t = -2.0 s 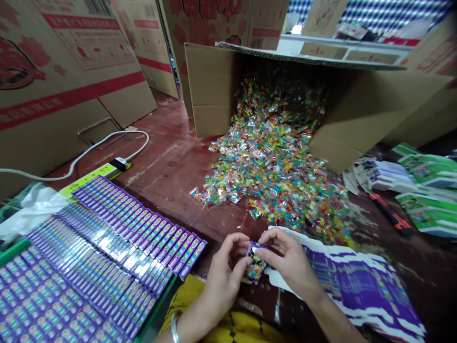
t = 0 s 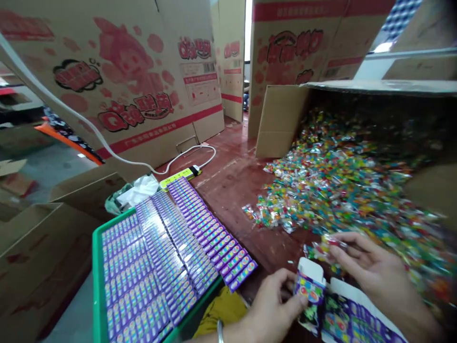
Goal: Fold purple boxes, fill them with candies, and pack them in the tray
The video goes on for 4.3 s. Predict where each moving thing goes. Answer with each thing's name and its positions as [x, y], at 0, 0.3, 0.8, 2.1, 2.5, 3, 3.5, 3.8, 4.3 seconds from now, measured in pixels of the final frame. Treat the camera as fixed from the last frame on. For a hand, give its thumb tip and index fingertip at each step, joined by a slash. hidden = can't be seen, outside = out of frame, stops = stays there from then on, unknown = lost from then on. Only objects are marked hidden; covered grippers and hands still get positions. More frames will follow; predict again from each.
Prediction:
small purple candy box: [309, 295] [312, 290] [313, 289] [321, 308] [320, 311] [319, 314] [307, 307] [271, 288] [248, 280]
clear packet of colorful candies: [331, 245] [319, 260] [323, 276] hidden hidden hidden hidden hidden hidden
left hand: [312, 301]/[306, 289] [312, 298]/[311, 289] [306, 296]/[308, 285] [324, 314]/[314, 291] [319, 311]/[305, 282] [314, 311]/[315, 286] [300, 306]/[307, 283] [269, 299]/[268, 259] [152, 199]/[153, 196]
right hand: [329, 248]/[330, 242] [325, 265]/[322, 267] [341, 277]/[331, 284] [331, 301]/[329, 306] [323, 296]/[328, 298] [326, 290]/[328, 303] [308, 329]/[306, 281] [273, 312]/[279, 271] [243, 291]/[258, 254]

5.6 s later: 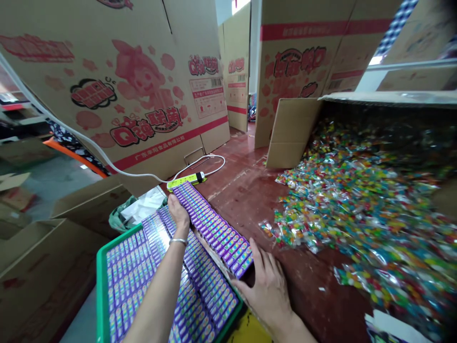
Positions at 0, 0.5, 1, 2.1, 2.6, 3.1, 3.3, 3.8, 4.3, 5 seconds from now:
row of filled purple boxes: [211, 227] [211, 227] [212, 233] [224, 225] stops
right hand: [236, 276]/[252, 240] [237, 277]/[253, 239] [239, 285]/[257, 240] [397, 324]/[382, 313] [408, 333]/[388, 314] outside outside/[435, 312] outside/[376, 313] [399, 326]/[398, 338] outside

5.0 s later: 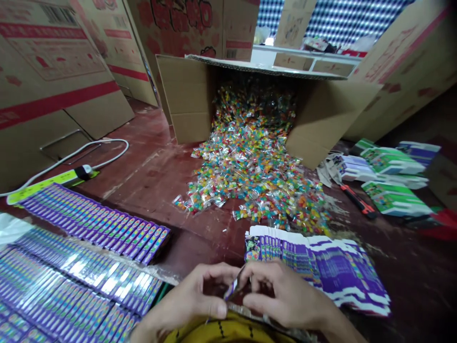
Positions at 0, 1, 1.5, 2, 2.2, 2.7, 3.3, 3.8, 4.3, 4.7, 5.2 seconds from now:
small purple candy box: [233, 287] [231, 261] [226, 271] [230, 271] [229, 271] [227, 273] [217, 249] [221, 244] [219, 240] [223, 241] [225, 243]
clear packet of colorful candies: hidden hidden hidden hidden hidden [237, 215] [235, 217] [231, 213] [218, 230] [223, 230] hidden
left hand: [232, 320]/[249, 279] [228, 261]/[226, 237] [226, 266]/[219, 252] [226, 270]/[225, 244] [224, 264]/[227, 243] [221, 260]/[212, 257] [220, 258]/[220, 244] [223, 253]/[222, 247] [221, 253]/[219, 244] [222, 251]/[222, 243] [224, 256]/[225, 244]
right hand: [248, 305]/[238, 294] [240, 253]/[238, 238] [237, 248]/[238, 242] [228, 247]/[236, 254] [233, 249]/[235, 258] [241, 220]/[233, 217] [240, 221]/[239, 220] [231, 204]/[228, 203] [224, 224]/[221, 232] [228, 227]/[221, 230] [233, 229]/[225, 233]

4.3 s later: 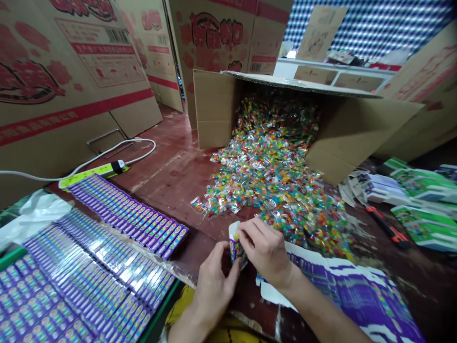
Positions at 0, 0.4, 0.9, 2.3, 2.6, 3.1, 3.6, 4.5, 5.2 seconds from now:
small purple candy box: [236, 246] [241, 247] [244, 249] [248, 268] [246, 269] [213, 258] [183, 244] [186, 247] [186, 247]
small purple candy box: [266, 265] [266, 265] [266, 265] [266, 265] [266, 265] [266, 265] [266, 265] [268, 267] [259, 279]
left hand: [237, 259]/[235, 250] [239, 257]/[238, 249] [239, 262]/[241, 251] [243, 271]/[236, 240] [239, 272]/[239, 245] [213, 266]/[209, 243] [187, 247]/[178, 223] [255, 280]/[244, 234] [259, 284]/[261, 267]
right hand: [244, 230]/[239, 238] [249, 234]/[241, 236] [252, 237]/[244, 240] [246, 248]/[250, 249] [247, 242]/[251, 254] [221, 281]/[213, 241] [187, 259]/[193, 232] [268, 251]/[268, 243] [272, 247]/[266, 245]

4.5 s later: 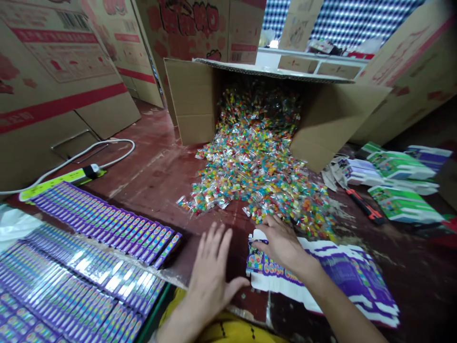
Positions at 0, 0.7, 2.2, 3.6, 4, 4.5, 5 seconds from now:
small purple candy box: [256, 257] [242, 272] [228, 264] [224, 278] [222, 251] [229, 246] [228, 245]
clear packet of colorful candies: hidden hidden hidden hidden [271, 214] [268, 205] hidden
left hand: [243, 272]/[230, 229] [241, 278]/[246, 260] [222, 260]/[227, 245] [222, 262]/[221, 252] [214, 254]/[204, 240] [228, 259]/[228, 241] [228, 256]/[224, 235]
right hand: [256, 242]/[256, 234] [256, 239]/[250, 237] [236, 251]/[231, 248] [229, 258]/[225, 260] [270, 216]/[272, 212] [273, 201]/[273, 200] [237, 229]/[234, 235]

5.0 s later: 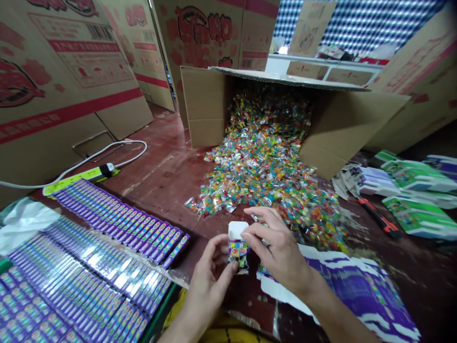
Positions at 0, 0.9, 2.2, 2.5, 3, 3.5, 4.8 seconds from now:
small purple candy box: [238, 250] [239, 267] [188, 252] [183, 246] [182, 253] stops
small purple candy box: [268, 262] [268, 262] [268, 262] [268, 262] [268, 262] [272, 266] [253, 276]
left hand: [237, 261]/[234, 239] [239, 268]/[226, 247] [189, 253]/[177, 225] [184, 248]/[175, 223] [242, 268]/[231, 231] [265, 274]/[258, 253] [257, 271]/[260, 264]
right hand: [248, 234]/[244, 240] [239, 250]/[246, 247] [193, 267]/[196, 236] [212, 258]/[213, 233] [278, 238]/[276, 237] [283, 240]/[279, 244] [254, 285]/[251, 247]

